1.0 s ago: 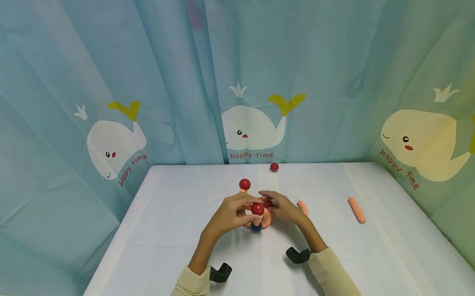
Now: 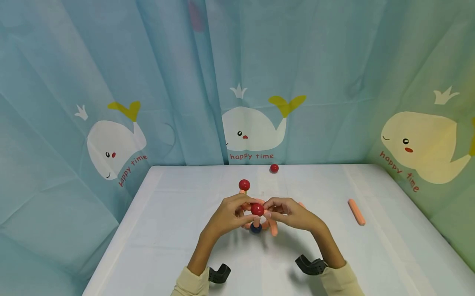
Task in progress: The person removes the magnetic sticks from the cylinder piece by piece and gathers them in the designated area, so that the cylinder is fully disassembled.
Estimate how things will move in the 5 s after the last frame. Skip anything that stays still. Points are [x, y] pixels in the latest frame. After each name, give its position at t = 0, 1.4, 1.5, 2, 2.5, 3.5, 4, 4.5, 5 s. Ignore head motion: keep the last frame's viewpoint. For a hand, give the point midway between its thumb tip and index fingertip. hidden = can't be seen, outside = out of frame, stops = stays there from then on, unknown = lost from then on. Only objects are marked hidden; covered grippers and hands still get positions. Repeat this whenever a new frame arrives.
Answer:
curved peach magnetic stick: [272, 224] [274, 215] [274, 214] [280, 211] [308, 206] [312, 211] stops
curved peach magnetic stick: [242, 193] [242, 193] [242, 193] [241, 193] [242, 192] [242, 192] [242, 193] [242, 193] [244, 203]
right hand: [274, 215] [273, 212] [274, 212] [279, 207] [309, 195] [323, 206] [320, 207] [311, 196] [281, 209]

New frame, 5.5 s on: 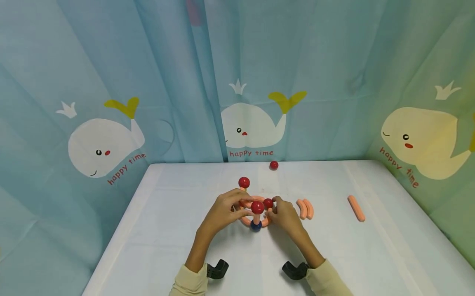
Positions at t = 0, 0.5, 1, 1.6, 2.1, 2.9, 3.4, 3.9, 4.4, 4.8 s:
red magnetic ball: [258, 207] [264, 207] [268, 207] [265, 204] stops
left hand: [262, 208] [266, 210] [268, 209] [267, 208] [266, 207] [265, 206] [263, 207] [262, 210] [261, 207] [251, 202]
right hand: [279, 207] [277, 203] [278, 196] [274, 205] [274, 203] [273, 203] [273, 201] [272, 202] [274, 200] [278, 185]

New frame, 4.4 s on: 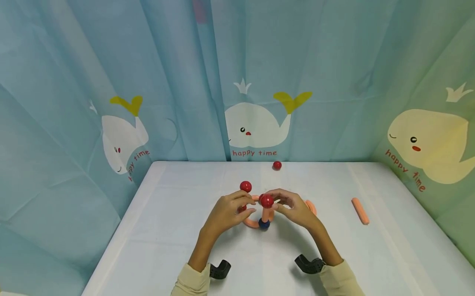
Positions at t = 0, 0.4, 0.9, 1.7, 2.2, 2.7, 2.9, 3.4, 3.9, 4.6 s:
curved peach magnetic stick: [243, 208] [243, 201] [243, 200] [241, 199] [236, 196] [233, 196] [233, 196] [233, 196] [224, 195] [211, 206]
left hand: [264, 208] [254, 202] [254, 203] [252, 201] [247, 194] [246, 190] [246, 189] [246, 190] [237, 188] [223, 200]
right hand: [276, 201] [281, 186] [261, 184] [255, 185] stops

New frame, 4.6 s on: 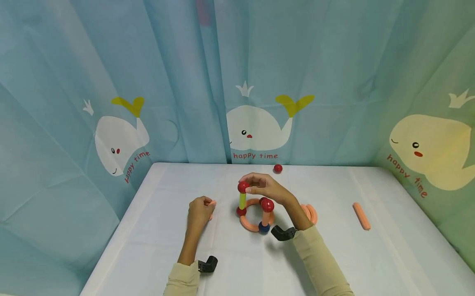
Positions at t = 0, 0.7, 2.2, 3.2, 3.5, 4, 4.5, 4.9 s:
red magnetic ball: [243, 187] [242, 187] [242, 188] [244, 184] [253, 176] [286, 170] stops
left hand: [224, 202] [225, 200] [254, 201] [254, 200] stops
right hand: [253, 187] [251, 187] [252, 187] [253, 183] [262, 175] [293, 170] [299, 171] [297, 169]

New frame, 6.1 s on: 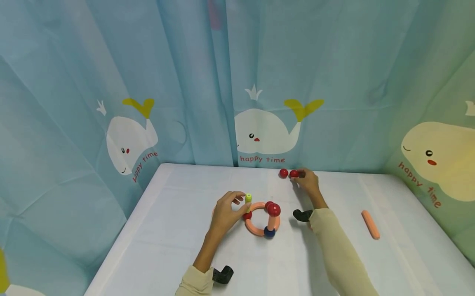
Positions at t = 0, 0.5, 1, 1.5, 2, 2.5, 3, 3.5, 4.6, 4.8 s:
left hand: [257, 200] [256, 200] [255, 199] [255, 198] [255, 198] [254, 198] [253, 195] [263, 205] [284, 225] [286, 222]
right hand: [305, 175] [304, 175] [303, 175] [304, 175] [304, 175] [302, 175] [304, 175] [307, 174] [282, 209] [281, 212]

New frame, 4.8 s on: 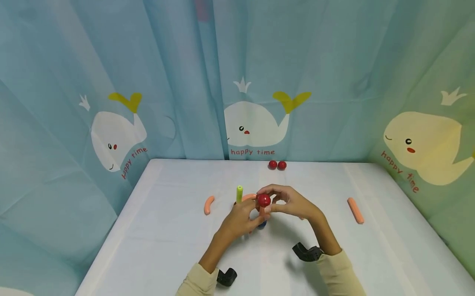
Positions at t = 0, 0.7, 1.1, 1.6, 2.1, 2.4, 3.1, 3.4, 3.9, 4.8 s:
red magnetic ball: [263, 200] [264, 200] [264, 200] [263, 200] [263, 200] [265, 196] [285, 178] [293, 170] [293, 170] [291, 166]
left hand: [276, 212] [274, 213] [274, 214] [274, 214] [274, 213] [273, 215] [275, 216] [274, 222] stops
right hand: [272, 203] [273, 203] [272, 202] [273, 203] [273, 202] [274, 198] [292, 178] [301, 171] [302, 169] [301, 166]

